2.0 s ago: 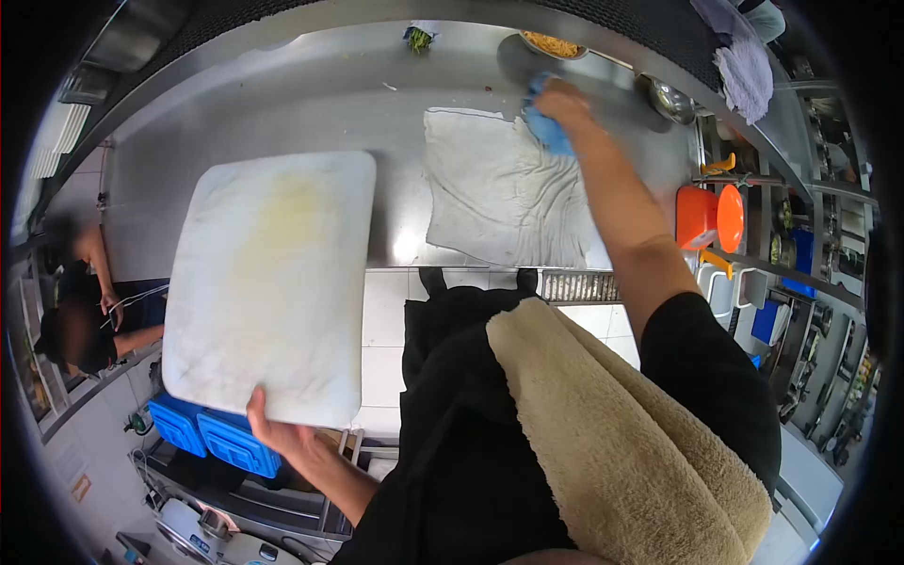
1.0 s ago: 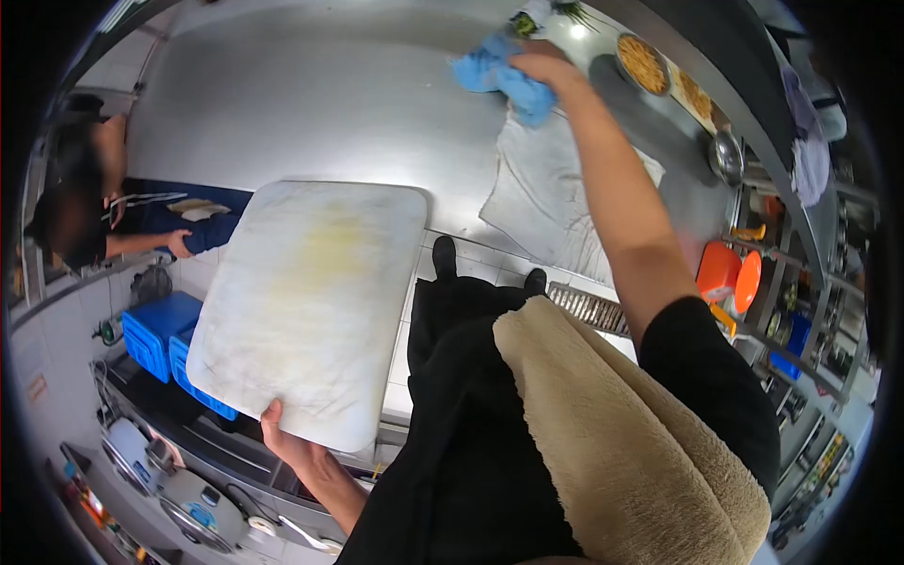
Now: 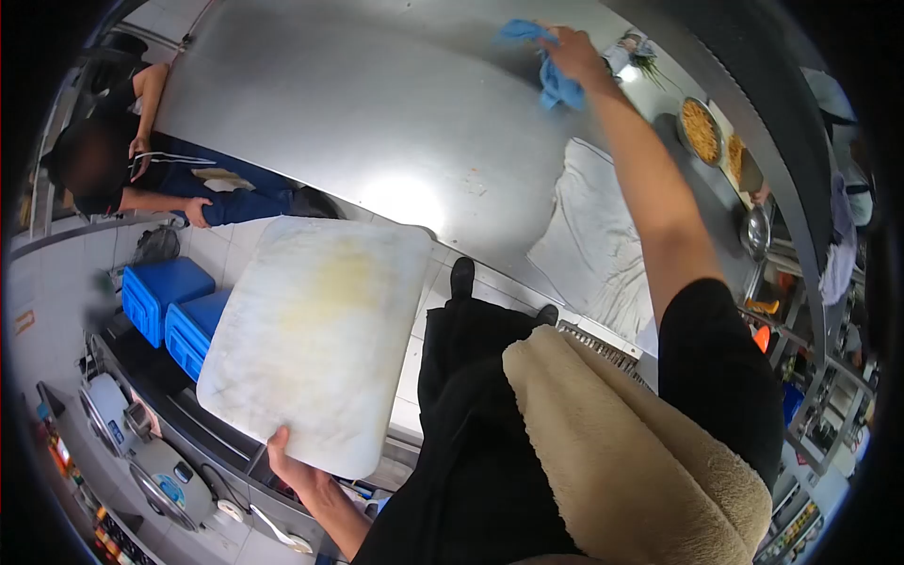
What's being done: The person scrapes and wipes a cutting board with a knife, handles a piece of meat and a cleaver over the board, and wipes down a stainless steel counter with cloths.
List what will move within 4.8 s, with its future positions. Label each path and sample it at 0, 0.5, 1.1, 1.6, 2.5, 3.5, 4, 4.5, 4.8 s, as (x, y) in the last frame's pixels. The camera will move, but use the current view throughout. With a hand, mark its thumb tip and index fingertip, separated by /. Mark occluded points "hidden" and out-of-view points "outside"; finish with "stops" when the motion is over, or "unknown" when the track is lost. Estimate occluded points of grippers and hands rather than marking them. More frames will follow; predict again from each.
white cutting board: (318, 342) (310, 357) (296, 393) (452, 426) (461, 233) (469, 168) (483, 158) (486, 171) (495, 180)
blue cloth: (548, 64) (440, 206) (500, 317) (689, 329) (690, 343) stops
white towel: (596, 240) (596, 240) (596, 240) (596, 240) (611, 238) (661, 320) (568, 197) (665, 347) (665, 355)
left hand: (282, 431)/(277, 396) (278, 437)/(273, 405) (259, 498)/(241, 445) (393, 538)/(352, 469) (393, 300)/(388, 253) (406, 227)/(416, 207) (422, 216)/(420, 193) (435, 234)/(444, 225) (445, 243)/(457, 230)
right hand: (534, 40)/(533, 26) (447, 211)/(419, 184) (515, 333)/(509, 306) (692, 347)/(717, 331) (592, 287)/(630, 259) (681, 327)/(697, 328) (565, 198)/(571, 176) (665, 371)/(678, 361) (675, 379)/(686, 373)

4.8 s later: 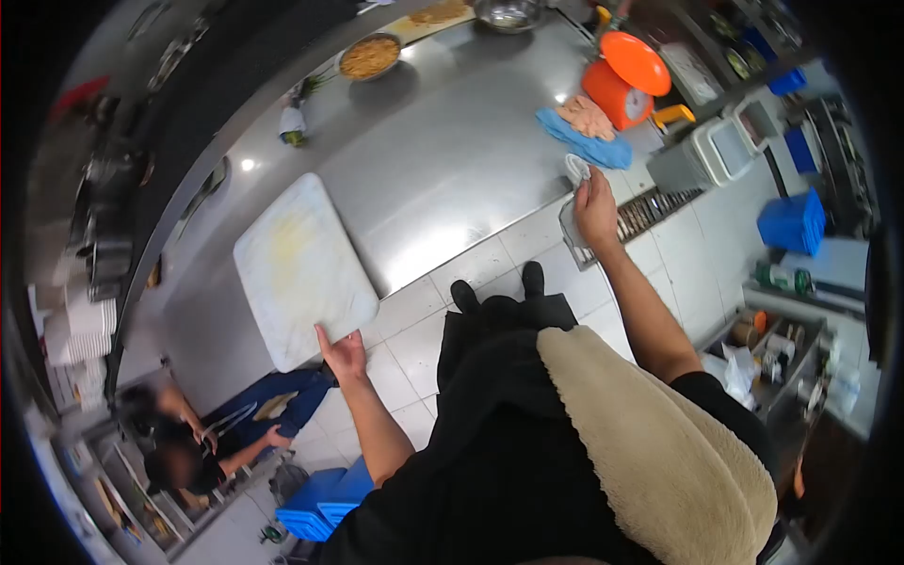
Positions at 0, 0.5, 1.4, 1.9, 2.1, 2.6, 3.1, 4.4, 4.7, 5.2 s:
white cutting board: (304, 271) (338, 362) (375, 440) (367, 418) (363, 416) (377, 419) (375, 415) (454, 436) (420, 459) (351, 459)
white towel: (576, 175) (481, 133) (225, 239) (279, 314) (333, 278) (223, 265) (246, 350) (611, 180) (433, 275) (510, 228)
left hand: (317, 327)/(327, 310) (345, 434)/(341, 413) (389, 479)/(389, 474) (382, 454)/(381, 449) (378, 453)/(378, 447) (390, 451)/(389, 445) (387, 448)/(387, 443) (448, 516)/(425, 484) (408, 527)/(392, 501) (345, 526)/(335, 500)
right hand: (584, 183)/(589, 165) (451, 142)/(456, 115) (203, 263)/(195, 252) (270, 342)/(262, 353) (313, 300)/(302, 309) (203, 287)/(195, 282) (247, 366)/(245, 376) (647, 169)/(648, 165) (447, 257)/(453, 249) (504, 240)/(477, 223)

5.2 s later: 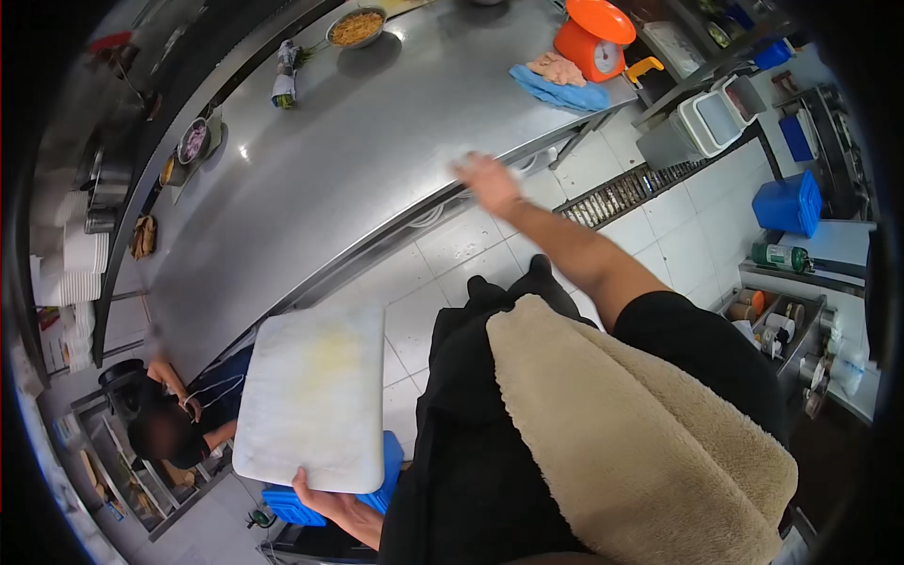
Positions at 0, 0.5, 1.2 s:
white cutting board: (314, 398) (305, 282) (310, 239)
white towel: (487, 177) (621, 167) (441, 206)
left hand: (300, 471)/(296, 447) (285, 371)/(283, 345) (294, 305)/(283, 292)
right hand: (477, 181)/(450, 164) (633, 144)/(642, 135) (430, 204)/(423, 188)

